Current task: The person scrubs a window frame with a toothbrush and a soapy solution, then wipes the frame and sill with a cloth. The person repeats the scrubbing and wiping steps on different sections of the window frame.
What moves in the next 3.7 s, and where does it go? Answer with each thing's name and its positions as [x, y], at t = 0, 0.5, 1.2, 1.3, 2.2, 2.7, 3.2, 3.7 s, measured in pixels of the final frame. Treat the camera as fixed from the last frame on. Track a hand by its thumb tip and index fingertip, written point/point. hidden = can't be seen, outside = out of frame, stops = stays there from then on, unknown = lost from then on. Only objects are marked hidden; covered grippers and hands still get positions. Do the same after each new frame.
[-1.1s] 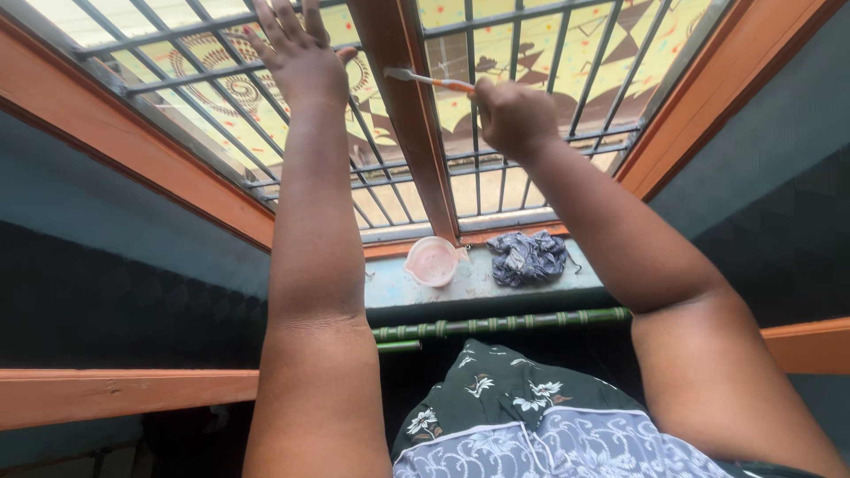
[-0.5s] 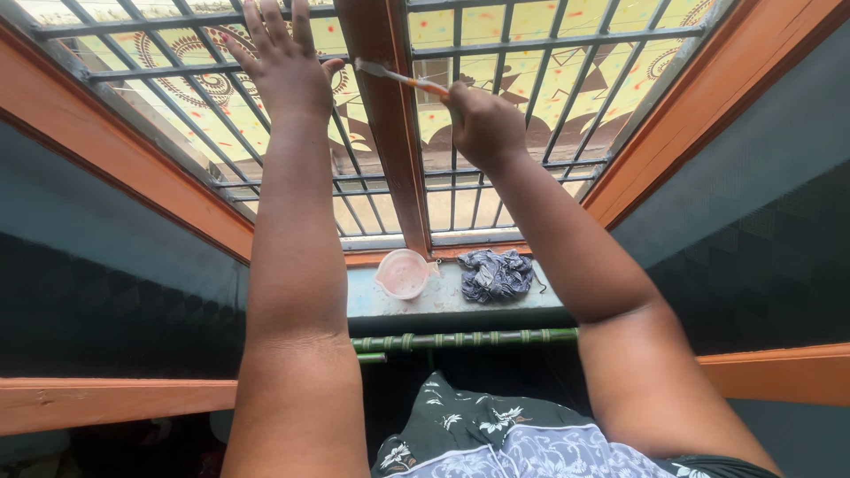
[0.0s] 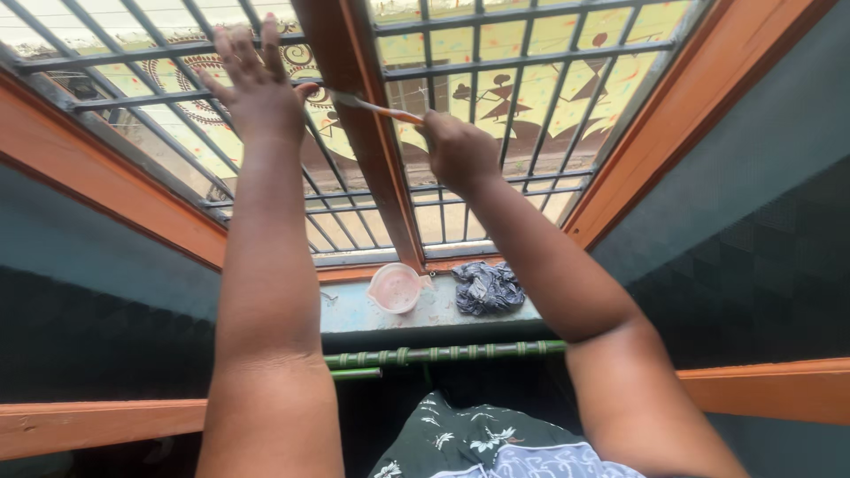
orange and white toothbrush: [385, 112] [370, 94] [416, 192] [414, 198] [427, 229] [433, 243] [432, 161] [424, 204]
left hand: [317, 84]/[267, 17] [315, 79]/[258, 12] [335, 80]/[310, 51] [346, 118]/[345, 94] [394, 286]/[398, 287] [392, 271]/[394, 271] [392, 158]/[383, 138] [435, 137]/[398, 115]
right hand: [422, 129]/[432, 133] [390, 142]/[382, 156] [416, 202]/[412, 225] [415, 216]/[411, 240] [429, 252]/[429, 253] [449, 245]/[452, 248] [455, 199]/[447, 188] [427, 229]/[419, 231]

